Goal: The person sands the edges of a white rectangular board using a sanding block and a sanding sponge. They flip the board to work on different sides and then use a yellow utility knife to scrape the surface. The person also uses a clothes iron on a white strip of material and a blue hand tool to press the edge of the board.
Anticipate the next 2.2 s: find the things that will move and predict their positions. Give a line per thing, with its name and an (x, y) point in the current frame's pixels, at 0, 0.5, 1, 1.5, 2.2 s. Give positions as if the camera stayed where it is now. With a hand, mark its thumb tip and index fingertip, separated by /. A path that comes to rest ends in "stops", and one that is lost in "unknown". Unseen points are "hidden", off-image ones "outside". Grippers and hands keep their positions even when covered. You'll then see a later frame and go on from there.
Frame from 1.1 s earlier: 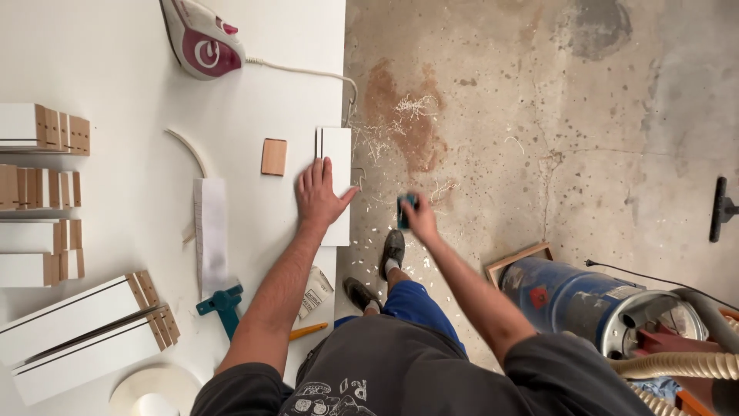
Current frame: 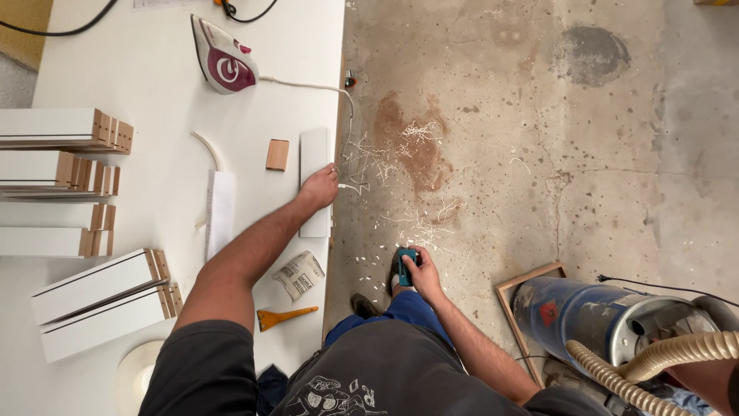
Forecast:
small teal edge trimmer: (406, 266) (395, 268) (351, 248) (338, 243) (338, 168)
left hand: (331, 193)/(328, 191) (342, 196)/(341, 192) (329, 179)/(314, 162) stops
right hand: (403, 256)/(408, 247) (392, 258)/(397, 248) (350, 241)/(352, 228) (333, 236)/(339, 223) (331, 160)/(339, 150)

